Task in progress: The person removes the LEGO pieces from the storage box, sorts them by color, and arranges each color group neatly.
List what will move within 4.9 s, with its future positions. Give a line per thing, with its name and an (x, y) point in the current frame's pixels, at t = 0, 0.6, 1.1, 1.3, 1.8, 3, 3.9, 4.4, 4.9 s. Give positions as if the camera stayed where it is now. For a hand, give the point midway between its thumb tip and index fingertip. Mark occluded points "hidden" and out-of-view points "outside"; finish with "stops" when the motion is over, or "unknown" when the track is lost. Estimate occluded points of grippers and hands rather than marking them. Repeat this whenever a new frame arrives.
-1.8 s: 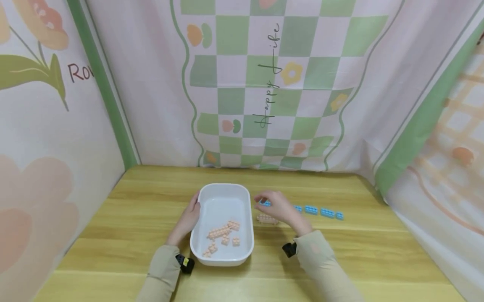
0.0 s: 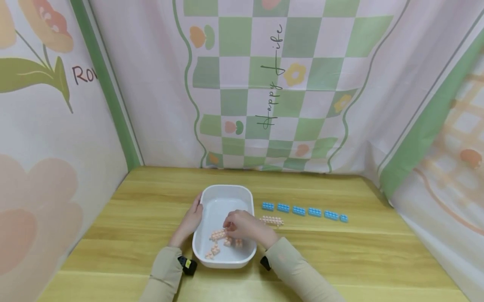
long peach LEGO brick: (219, 235) (219, 235) (219, 235) (219, 234) (223, 222) (267, 205) (289, 212) (295, 216) (298, 220)
right hand: (235, 231) (236, 232) (236, 232) (236, 231) (239, 221) (283, 206) (307, 215) (312, 219) (315, 222)

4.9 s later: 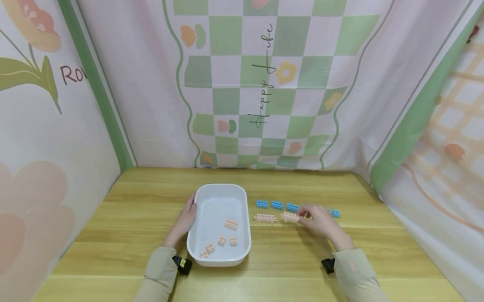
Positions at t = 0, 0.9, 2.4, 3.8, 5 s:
right hand: (307, 218) (308, 222) (279, 208) (237, 222) (234, 219)

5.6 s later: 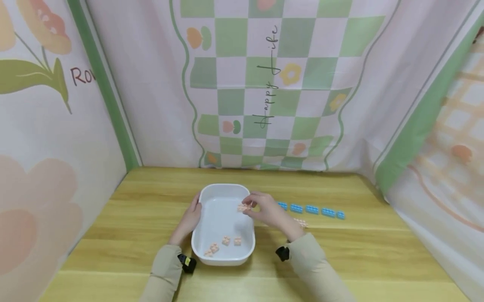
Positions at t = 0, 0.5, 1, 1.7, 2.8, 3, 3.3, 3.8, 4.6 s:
medium peach LEGO brick: (244, 208) (271, 206) (301, 208) (318, 219) (319, 224) stops
right hand: (253, 209) (279, 206) (310, 209) (328, 220) (327, 227) (327, 225) (323, 213) (280, 204) (231, 231)

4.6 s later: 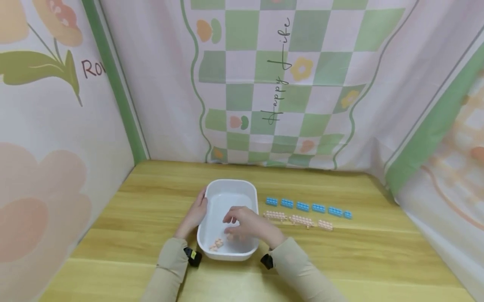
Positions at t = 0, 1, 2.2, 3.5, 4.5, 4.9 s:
small peach LEGO brick: (219, 242) (219, 240) (258, 206) (332, 215) (342, 226) (343, 228)
right hand: (235, 227) (232, 239) (268, 208) (343, 217) (354, 228) (353, 229)

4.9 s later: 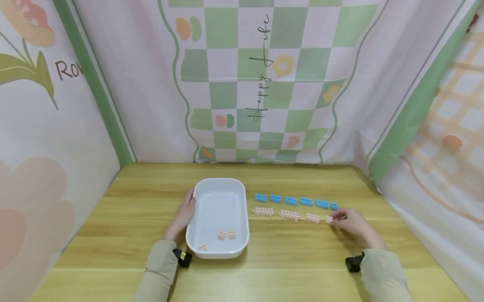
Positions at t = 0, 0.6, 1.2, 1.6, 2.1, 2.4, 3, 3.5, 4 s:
right hand: (340, 220) (341, 219) (316, 201) (280, 197) (248, 206) (237, 215) (228, 227) (228, 233) (232, 235)

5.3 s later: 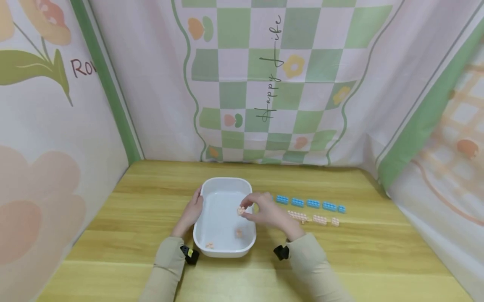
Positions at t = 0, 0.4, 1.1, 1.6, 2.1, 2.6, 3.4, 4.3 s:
small peach LEGO brick: (241, 211) (270, 204) (322, 208) (342, 215) (347, 220) (349, 224) (347, 225) hidden
right hand: (252, 211) (280, 206) (332, 210) (351, 218) (356, 221) (358, 225) (356, 225) (312, 193)

